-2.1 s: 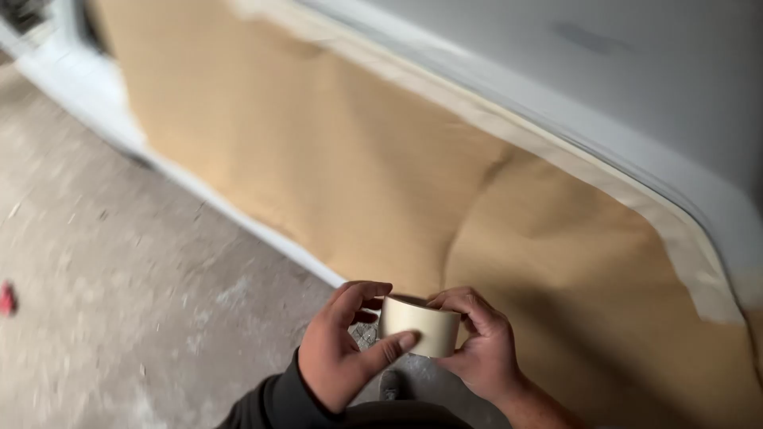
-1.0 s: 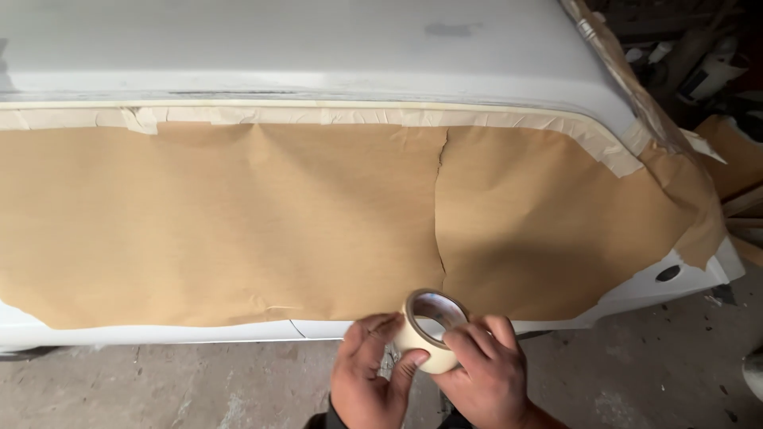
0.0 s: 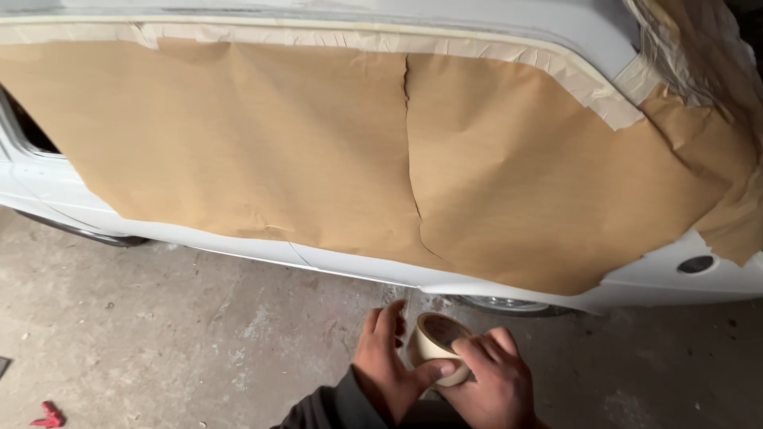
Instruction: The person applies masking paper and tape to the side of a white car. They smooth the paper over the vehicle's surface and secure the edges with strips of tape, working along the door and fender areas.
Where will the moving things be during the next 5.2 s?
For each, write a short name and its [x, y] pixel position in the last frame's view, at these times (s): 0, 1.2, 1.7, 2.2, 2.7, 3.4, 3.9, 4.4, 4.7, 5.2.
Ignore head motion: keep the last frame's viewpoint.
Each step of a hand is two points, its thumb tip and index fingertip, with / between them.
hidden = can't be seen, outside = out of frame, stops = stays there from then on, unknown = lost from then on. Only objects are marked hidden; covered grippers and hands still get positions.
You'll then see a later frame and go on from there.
roll of cream masking tape: [442, 348] [389, 336] [347, 317] [358, 341] [379, 341] [432, 343] [446, 350] [453, 354] [458, 338] [490, 356]
left hand: [450, 366]/[401, 297] [361, 338]/[349, 327] [340, 323]/[334, 314] [333, 338]/[326, 336] [349, 329]/[344, 317] [395, 320]/[392, 317] [400, 334]/[395, 313] [416, 325]/[414, 324] [413, 316]/[408, 319] [383, 280]/[378, 281]

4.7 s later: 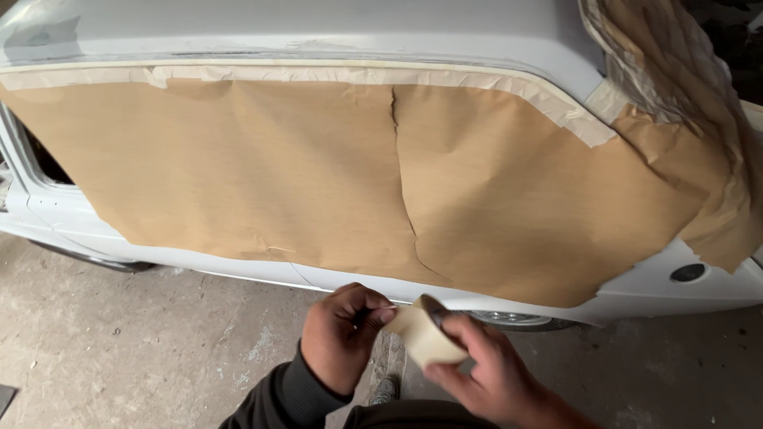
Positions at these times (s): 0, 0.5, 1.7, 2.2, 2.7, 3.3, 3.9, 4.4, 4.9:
roll of cream masking tape: [432, 332] [468, 352] [406, 300] [445, 150] outside outside stops
long strip of masking tape: hidden [405, 319] [254, 225] [175, 218] [20, 206] [322, 208] [362, 249] [316, 206] [309, 180]
left hand: [390, 314]/[385, 316] [362, 281]/[358, 282] [135, 162]/[136, 163] unknown
right hand: [429, 375]/[442, 344] [452, 371]/[461, 320] [399, 290]/[407, 298] [471, 177]/[475, 178] [501, 25]/outside [340, 197]/[345, 134] [392, 314]/[394, 306] [337, 189]/[344, 187] [369, 158]/[366, 168]

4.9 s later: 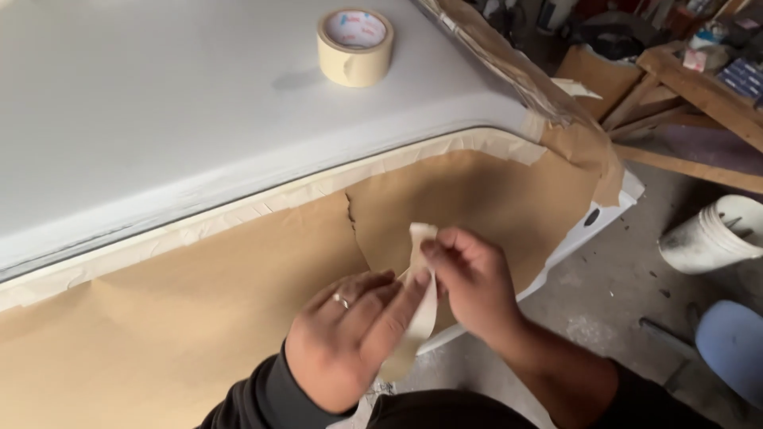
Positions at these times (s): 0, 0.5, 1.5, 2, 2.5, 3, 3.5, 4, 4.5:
long strip of masking tape: [417, 310] [456, 262] [438, 287] [393, 286] [376, 279] [373, 276] [370, 276] [366, 276] [359, 269]
left hand: [386, 321]/[415, 263] [318, 409]/[303, 397] [418, 356]/[419, 357] [409, 361]/[414, 365] [399, 361]/[405, 363] [400, 359]/[406, 364] [394, 353]/[402, 359] [396, 351]/[403, 359] [392, 347]/[399, 354]
right hand: [430, 250]/[425, 260] [481, 193]/[482, 194] [440, 224]/[439, 221] [386, 224]/[385, 216] [364, 212]/[373, 206] [353, 187]/[369, 206] [341, 203]/[385, 198] [336, 217]/[379, 211] [346, 252]/[385, 244]

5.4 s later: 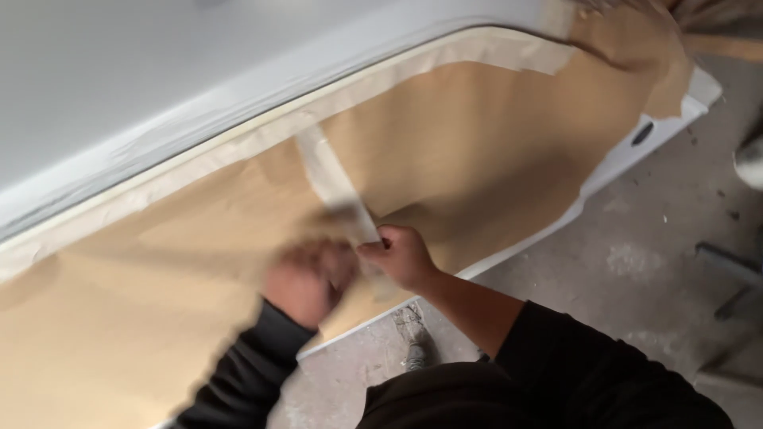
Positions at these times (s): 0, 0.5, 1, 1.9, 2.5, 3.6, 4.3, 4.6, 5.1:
long strip of masking tape: [341, 197] [372, 198] [368, 200] [356, 198] [352, 197] [336, 197] [320, 188] [312, 177] [317, 179]
left hand: [355, 273]/[352, 254] [356, 203]/[348, 195] [356, 211]/[350, 196] [355, 212]/[350, 189] [353, 211]/[346, 193] [342, 205]/[345, 188] [338, 209]/[340, 194] [342, 208]/[345, 187] [344, 208]/[345, 196]
right hand: [359, 250]/[366, 251] [386, 252]/[394, 253] [396, 245]/[401, 245] [389, 241]/[398, 241] [385, 234]/[394, 234] [411, 252]/[410, 248] [369, 249]/[368, 248] [366, 244]/[369, 244] [364, 220]/[364, 220]

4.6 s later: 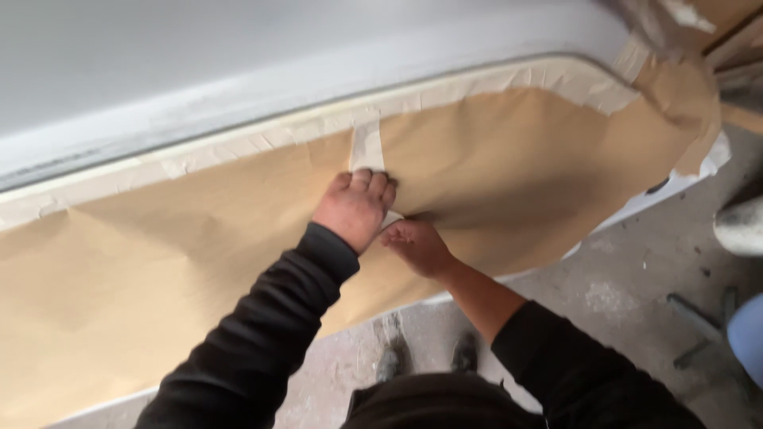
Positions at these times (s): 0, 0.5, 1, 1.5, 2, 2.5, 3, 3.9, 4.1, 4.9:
long strip of masking tape: [370, 169] [378, 173] [385, 180] [379, 195] stops
small scrap of masking tape: hidden hidden hidden [364, 282] [410, 334] [420, 340] [456, 322] [451, 277] stops
left hand: [380, 204]/[387, 185] [383, 205]/[387, 194] [349, 225]/[360, 214] [349, 285]/[341, 270] [409, 334]/[403, 319] [411, 339]/[408, 325] [396, 309]/[412, 286] [415, 299]/[434, 281] [418, 300]/[437, 282] [422, 303]/[439, 283]
right hand: [385, 245]/[386, 245] [390, 221]/[391, 221] [409, 247]/[399, 245] [396, 259]/[398, 244] [418, 334]/[417, 327] [429, 347]/[427, 343] [460, 331]/[466, 334] [452, 279]/[457, 283] [452, 277]/[460, 279] [460, 276]/[465, 278]

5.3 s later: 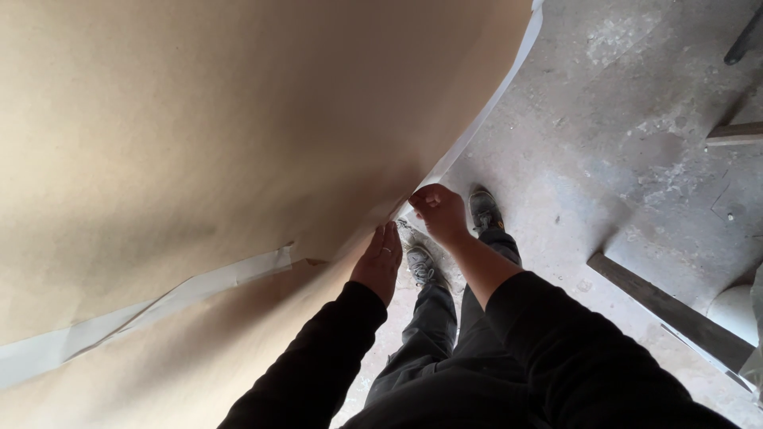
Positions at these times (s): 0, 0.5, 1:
right hand: [411, 200]/[414, 201] [421, 204]/[424, 198] [401, 227]/[415, 195]

